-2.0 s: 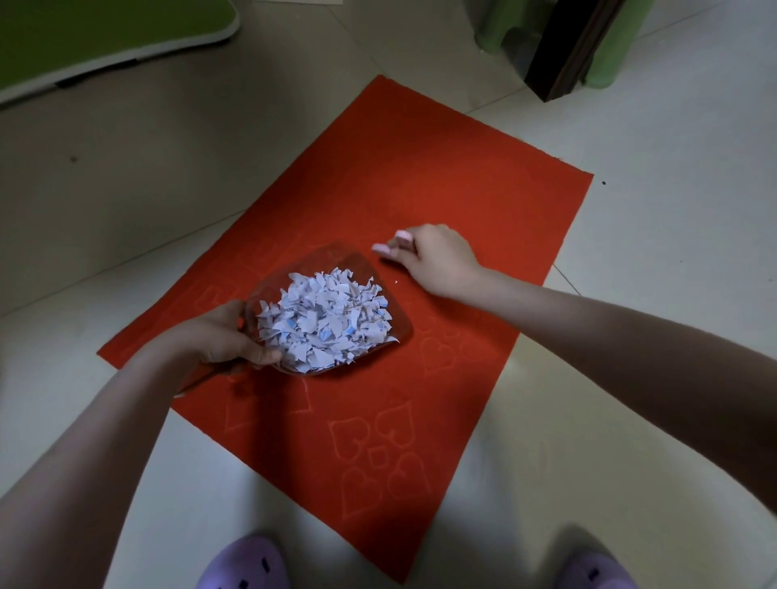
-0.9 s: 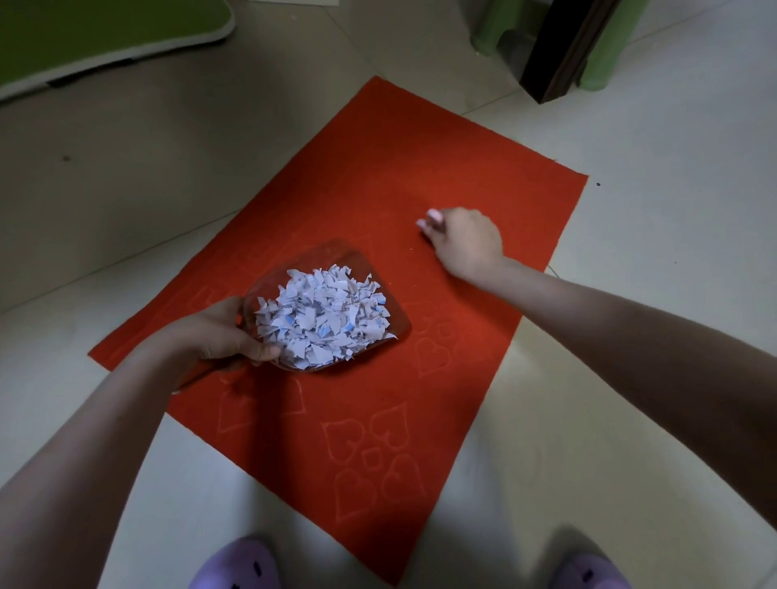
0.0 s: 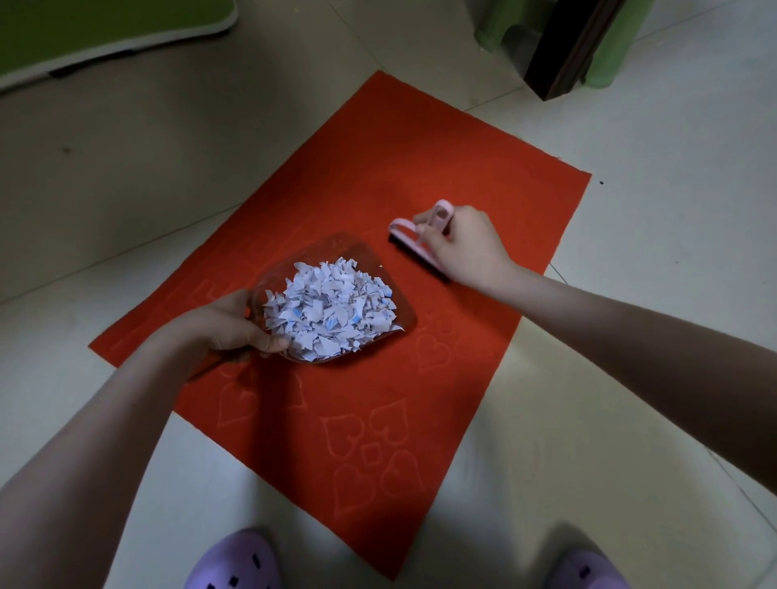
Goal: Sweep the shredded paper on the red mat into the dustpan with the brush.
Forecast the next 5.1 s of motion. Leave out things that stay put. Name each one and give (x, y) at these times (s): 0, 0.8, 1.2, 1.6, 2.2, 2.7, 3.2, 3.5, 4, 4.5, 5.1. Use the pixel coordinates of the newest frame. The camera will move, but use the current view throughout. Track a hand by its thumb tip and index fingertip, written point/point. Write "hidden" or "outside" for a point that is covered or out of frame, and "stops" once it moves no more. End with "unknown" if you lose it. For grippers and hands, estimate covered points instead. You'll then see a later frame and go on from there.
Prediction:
translucent brown dustpan: (329, 301) (308, 305) (313, 309) (314, 307) (300, 303) (270, 336) (269, 334) (275, 333) (280, 331) (252, 350) (248, 349)
small pink brush: (420, 239) (479, 193) (399, 270) (456, 245) (437, 238) (367, 299) (388, 242) (391, 237) (348, 280) (403, 267) (381, 217)
pile of shredded paper: (330, 308) (310, 314) (314, 317) (315, 316) (301, 311) (271, 344) (272, 343) (277, 342) (282, 340) (253, 359) (251, 358)
left hand: (285, 352)/(274, 320) (266, 358)/(259, 322) (269, 362)/(260, 327) (275, 360)/(261, 317) (265, 364)/(237, 327) (222, 403)/(203, 369) (226, 405)/(207, 360) (233, 402)/(216, 361) (237, 393)/(224, 357) (194, 429)/(181, 376) (196, 419)/(182, 381)
right hand: (422, 223)/(414, 226) (472, 185)/(481, 208) (401, 258)/(392, 258) (449, 240)/(463, 257) (427, 231)/(443, 253) (368, 273)/(365, 281) (383, 238)/(389, 257) (396, 210)/(385, 211) (345, 268)/(338, 270) (398, 273)/(392, 268) (376, 216)/(381, 228)

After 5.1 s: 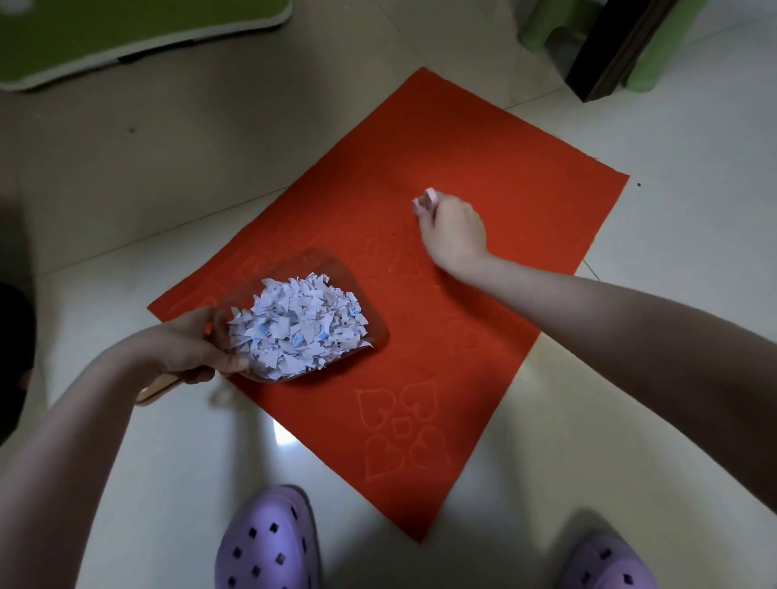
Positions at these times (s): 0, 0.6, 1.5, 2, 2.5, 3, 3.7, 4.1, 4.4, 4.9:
translucent brown dustpan: (296, 317) (298, 321) (303, 322) (300, 324) (282, 329) (289, 317) (299, 301) (323, 283) (328, 235) (262, 179)
small pink brush: (425, 203) (431, 257) (376, 254) (390, 290) (371, 256) (406, 258) (425, 245) (448, 243) (455, 226) (429, 195)
pile of shredded paper: (299, 325) (299, 328) (305, 329) (302, 331) (286, 335) (293, 323) (301, 307) (325, 290) (332, 241) (272, 199)
left hand: (248, 376)/(237, 341) (258, 381)/(248, 340) (257, 377)/(250, 334) (255, 379)/(248, 339) (235, 399)/(225, 355) unknown
right hand: (422, 201)/(424, 214) (431, 237)/(422, 240) (385, 245)/(376, 228) (393, 273)/(380, 261) (370, 256)/(379, 279) (406, 234)/(405, 243) (435, 223)/(424, 218) (459, 220)/(445, 217) (469, 203)/(451, 203) (431, 162)/(423, 179)

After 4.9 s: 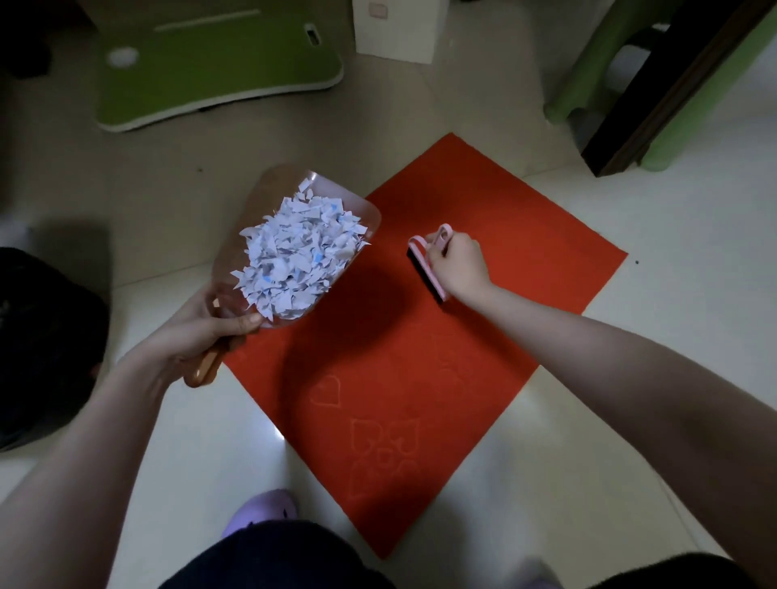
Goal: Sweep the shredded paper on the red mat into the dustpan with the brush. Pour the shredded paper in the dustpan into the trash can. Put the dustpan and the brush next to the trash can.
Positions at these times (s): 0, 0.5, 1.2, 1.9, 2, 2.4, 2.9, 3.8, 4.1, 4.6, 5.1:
translucent brown dustpan: (291, 249) (179, 236) outside outside outside outside outside outside outside outside hidden
small pink brush: (429, 262) (368, 245) (147, 323) (97, 334) (103, 338) (76, 333) (34, 298) outside outside outside hidden
pile of shredded paper: (299, 255) (201, 246) outside outside outside outside outside hidden hidden hidden hidden
red mat: (413, 316) (413, 316) (413, 316) (413, 316) (413, 316) (413, 316) (413, 316) (413, 316) (413, 316) (412, 308) (431, 319)
left hand: (265, 324)/(248, 300) (156, 337)/(135, 312) outside outside outside outside outside outside outside (255, 392)/(241, 395) (257, 370)/(228, 385)
right hand: (431, 237)/(425, 248) (370, 208)/(375, 227) (116, 286)/(126, 301) (70, 302)/(69, 317) (77, 308)/(81, 325) (38, 305)/(69, 320) (15, 259)/(14, 276) outside (105, 313)/(92, 321) (366, 316)/(363, 280) (372, 331)/(395, 274)

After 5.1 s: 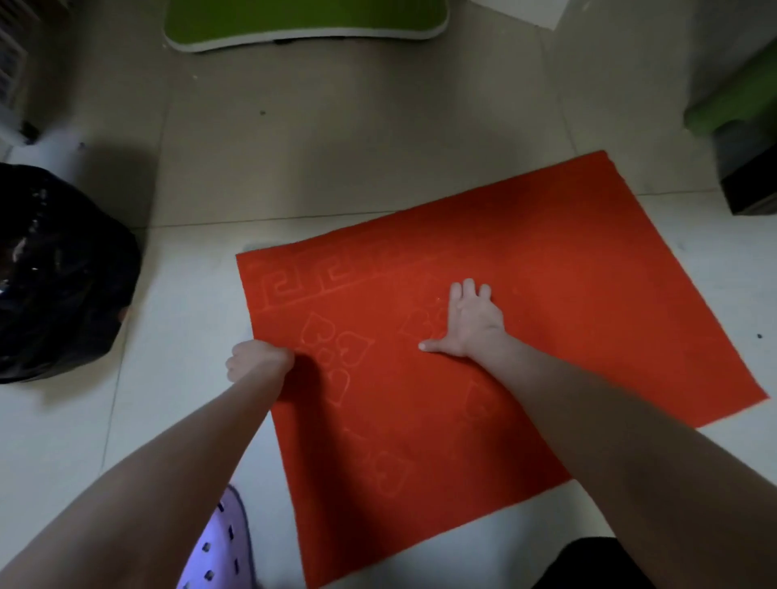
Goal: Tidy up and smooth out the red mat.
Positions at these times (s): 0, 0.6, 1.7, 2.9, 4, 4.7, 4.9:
red mat: (486, 346) (472, 364) (468, 361) (470, 362) (477, 365) stops
left hand: (283, 353)/(251, 360) (261, 334)/(233, 329) (282, 323)/(249, 312) (293, 282)/(264, 225) (308, 377)/(332, 300) (292, 408)/(326, 308) (383, 384)/(408, 314)
right hand: (417, 347)/(458, 285) (413, 346)/(458, 298) (413, 341)/(461, 286) (333, 290)/(343, 239) (290, 501)/(272, 467) (344, 498)/(330, 447) (441, 421)/(441, 386)

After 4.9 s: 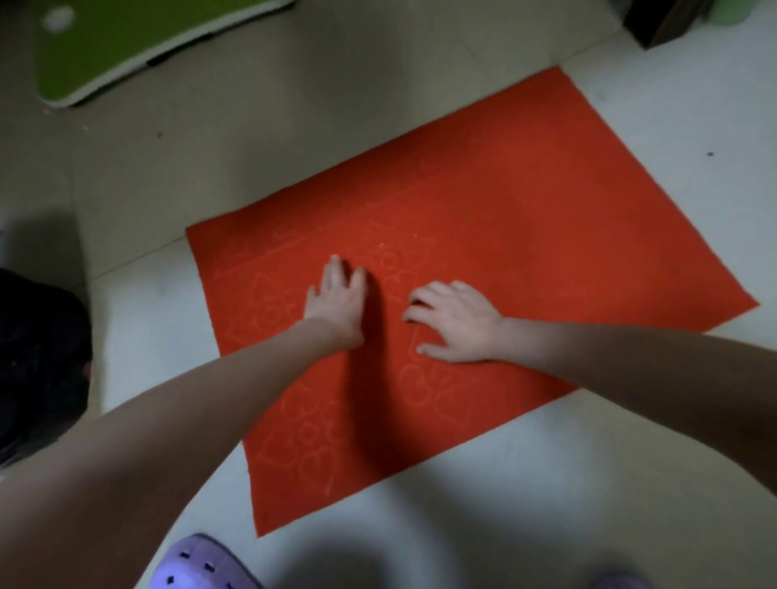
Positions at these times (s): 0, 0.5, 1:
left hand: (354, 341)/(354, 266) (455, 314)/(455, 232) (462, 314)/(477, 214)
right hand: (419, 353)/(409, 321) (587, 273)/(622, 245) (567, 218)/(602, 183)

